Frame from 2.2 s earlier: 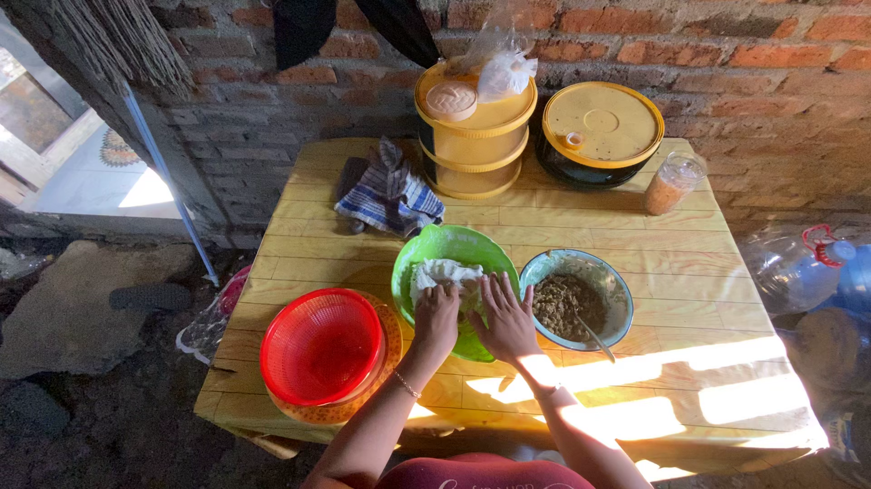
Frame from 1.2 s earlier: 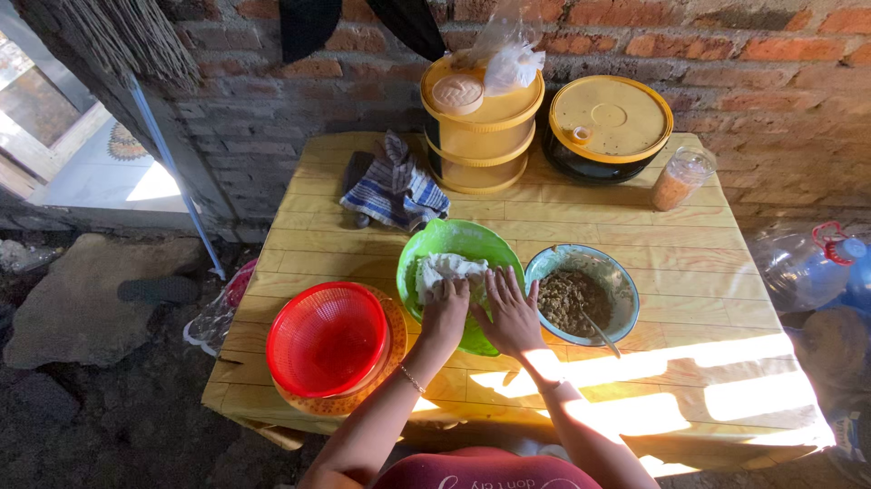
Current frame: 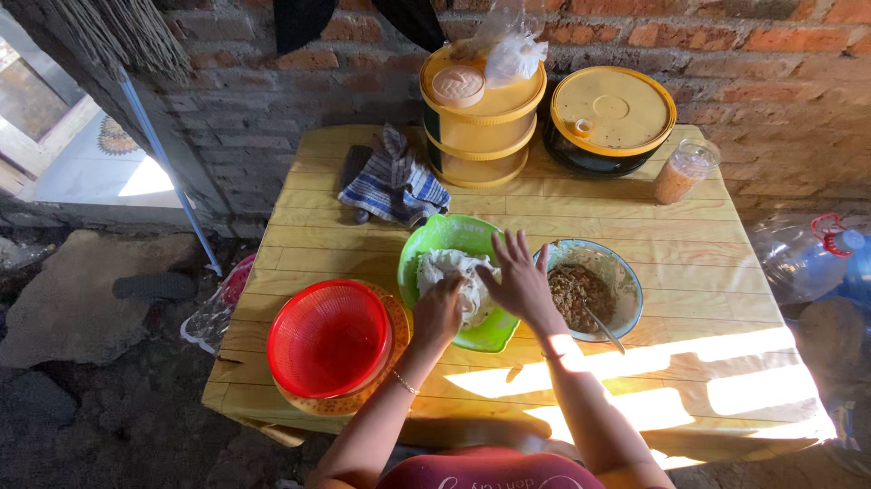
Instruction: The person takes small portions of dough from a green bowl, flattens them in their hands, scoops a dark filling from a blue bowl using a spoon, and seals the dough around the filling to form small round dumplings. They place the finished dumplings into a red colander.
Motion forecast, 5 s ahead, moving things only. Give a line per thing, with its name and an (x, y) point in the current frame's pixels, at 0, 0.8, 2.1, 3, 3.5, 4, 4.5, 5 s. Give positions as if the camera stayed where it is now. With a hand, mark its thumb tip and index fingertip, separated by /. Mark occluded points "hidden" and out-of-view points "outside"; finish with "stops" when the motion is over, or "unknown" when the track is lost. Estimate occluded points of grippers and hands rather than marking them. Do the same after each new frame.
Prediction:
plastic bag of flour: (513, 60) (503, 54) (487, 310) (487, 308) (488, 311) (483, 313) (482, 311) (493, 301)
left hand: (454, 296)/(464, 282) (469, 290)/(461, 269) (476, 291)/(475, 274) (490, 286)/(483, 268) (483, 288)/(475, 272) (478, 276)/(479, 289) (480, 285)/(477, 280) (486, 267)/(486, 264)
right hand: (476, 268)/(495, 232) (515, 40)/(529, 38) (483, 276)/(480, 274) (492, 284)/(503, 269) (486, 292)/(495, 275) (488, 299)/(485, 287) (487, 288)/(488, 280) (503, 266)/(503, 258)

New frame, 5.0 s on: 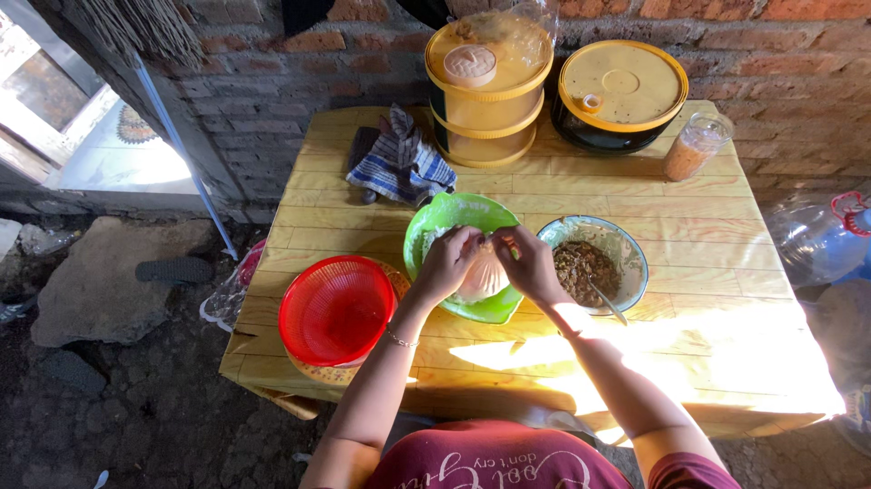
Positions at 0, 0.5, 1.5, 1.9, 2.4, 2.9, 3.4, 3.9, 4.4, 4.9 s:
plastic bag of flour: (482, 273) (500, 229) (484, 241) (508, 255) (515, 223) (536, 201) (536, 190) (533, 204) (541, 204) (534, 195)
left hand: (478, 242)/(479, 239) (477, 210)/(478, 202) (491, 230)/(464, 201) (511, 229)/(522, 238) (490, 207)/(518, 200) (492, 206)/(489, 201) (467, 202)/(497, 198) (483, 198)/(509, 190) (493, 212)/(514, 199) (493, 214)/(503, 226)
right hand: (497, 242)/(496, 234) (514, 170)/(514, 168) (484, 165)/(482, 160) (453, 175)/(459, 161) (516, 198)/(533, 171) (537, 209)/(554, 159) (534, 202)/(553, 149) (538, 203)/(558, 170) (542, 206)/(558, 171) (538, 197)/(551, 157)

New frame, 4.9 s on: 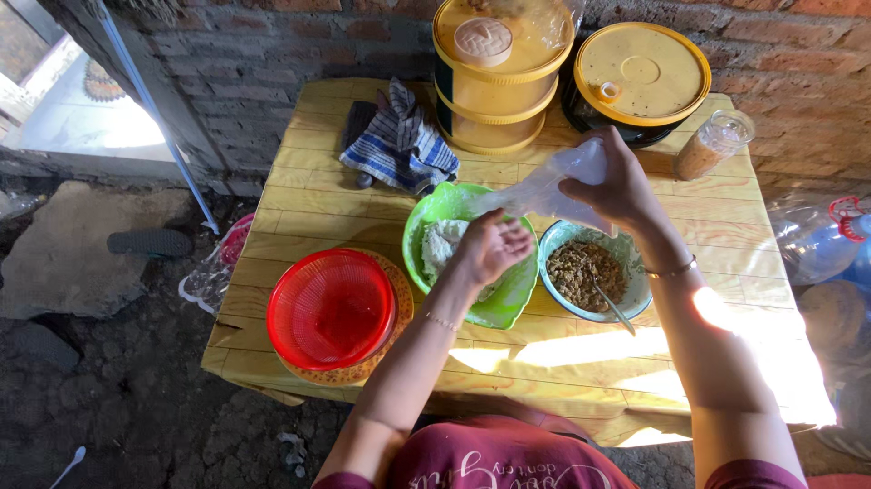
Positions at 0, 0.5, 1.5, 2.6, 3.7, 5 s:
green plastic bowl: (471, 253) (471, 253) (471, 253) (471, 253) (471, 253) (476, 270)
plastic bag of flour: (558, 186) (541, 164) (509, 238) (504, 222) (543, 134) (547, 148)
left hand: (507, 202)/(517, 215) (496, 209)/(499, 168) (504, 159)/(501, 174) (488, 168)/(481, 157) (511, 108)/(497, 57) (457, 345)/(460, 343)
right hand: (562, 188)/(580, 144) (543, 172)/(558, 124) (507, 263)/(531, 239) (496, 178)/(501, 166) (558, 67)/(556, 77) (589, 313)/(589, 304)

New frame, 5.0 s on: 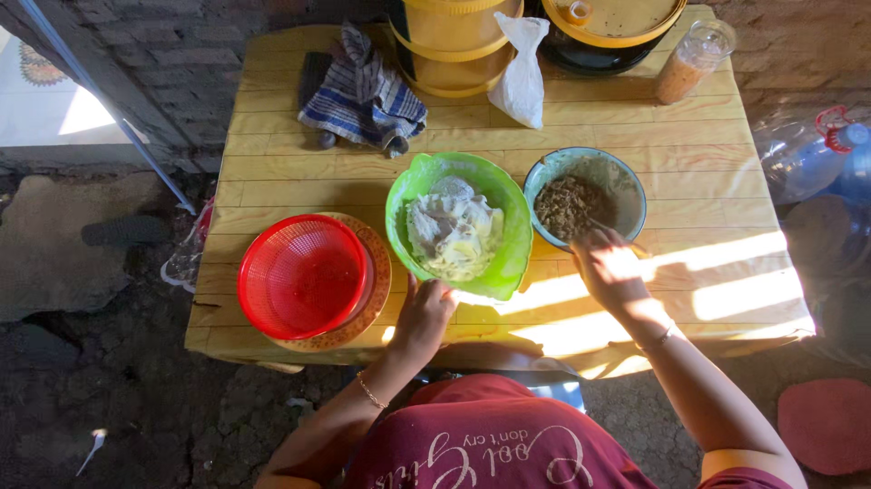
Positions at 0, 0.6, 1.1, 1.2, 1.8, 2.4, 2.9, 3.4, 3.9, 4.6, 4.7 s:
green plastic bowl: (459, 224) (510, 261) (541, 277) (546, 274) stops
blue bowl of dark filling: (585, 200) (613, 186) (618, 184) (621, 179) (459, 167) (426, 198) stops
large lump of white dough: (455, 231) (455, 231) (455, 231) (455, 231) (455, 231) (556, 253) (550, 247) (563, 249) stops
small piece of white dough: hidden hidden hidden hidden hidden hidden (527, 275) (541, 279) (545, 278) (520, 240) (518, 241)
left hand: (446, 302)/(448, 299) (490, 254)/(487, 249) (558, 171)/(545, 169) (561, 171)/(555, 174) (434, 200)/(430, 196) (415, 269)/(390, 250) (503, 283)/(512, 256) (542, 299)/(545, 238) (536, 293)/(547, 251) (528, 246)/(533, 235) (524, 248)/(531, 242)
right hand: (577, 255)/(576, 247) (562, 267)/(586, 234) (596, 283)/(612, 248) (603, 281)/(619, 246) (610, 275)/(623, 242) (537, 289)/(558, 259) (529, 287)/(531, 270) (542, 290)/(538, 278) (554, 295)/(554, 284) (535, 251)/(524, 227) (530, 252)/(523, 231)

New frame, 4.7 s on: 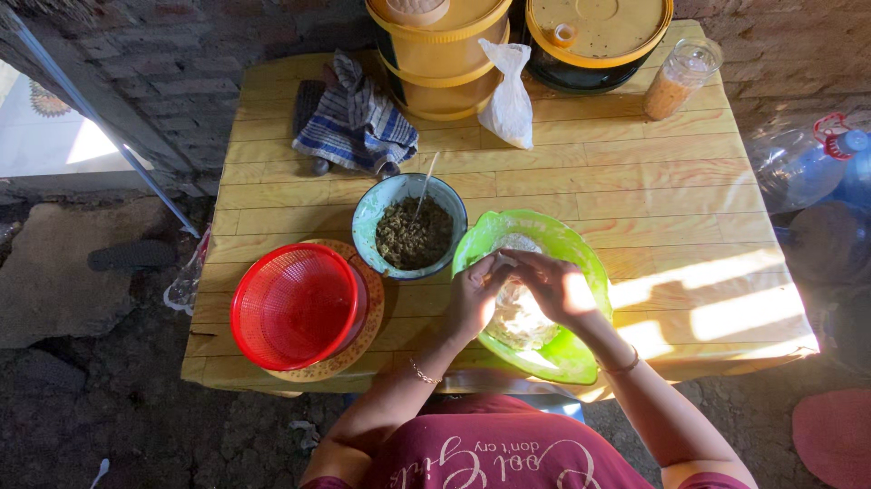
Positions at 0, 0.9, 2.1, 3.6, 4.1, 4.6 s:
left hand: (511, 270)/(518, 263) (492, 265)/(497, 251) (494, 268)/(497, 256) (498, 265)/(496, 256) (505, 273)/(502, 252) (501, 269)/(507, 263)
right hand: (518, 273)/(510, 252) (520, 272)/(528, 255) (517, 275)/(521, 259) (512, 276)/(511, 250) (515, 276)/(512, 254) (510, 277)/(503, 252)

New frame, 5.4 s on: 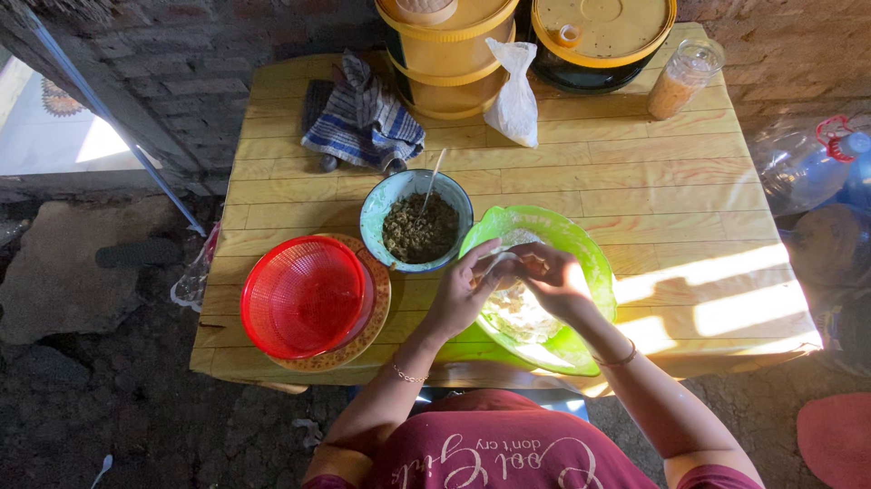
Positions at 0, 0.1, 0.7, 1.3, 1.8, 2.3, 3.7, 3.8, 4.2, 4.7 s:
metal spoon: (433, 181) (433, 181) (433, 181) (415, 189) (435, 195) (451, 172) (452, 221) stops
small piece of white dough: (504, 262) (503, 259) (424, 281) (406, 278) (401, 264) (398, 252) (421, 231) (419, 233) (423, 243) (420, 242)
left hand: (502, 273)/(502, 245) (493, 270)/(494, 244) (419, 278)/(427, 267) (403, 278)/(408, 263) (398, 282)/(395, 249) (397, 270)/(388, 241) (420, 252)/(407, 217) (419, 253)/(410, 219) (419, 262)/(421, 227) (412, 259)/(410, 224)
right hand: (505, 266)/(504, 253) (508, 261)/(505, 252) (456, 183)/(464, 172) (422, 168)/(423, 160) (445, 167)/(450, 165) (473, 141)/(478, 140) (494, 232)/(501, 238) (521, 207)/(535, 205) (513, 196)/(531, 187) (502, 202)/(519, 189)

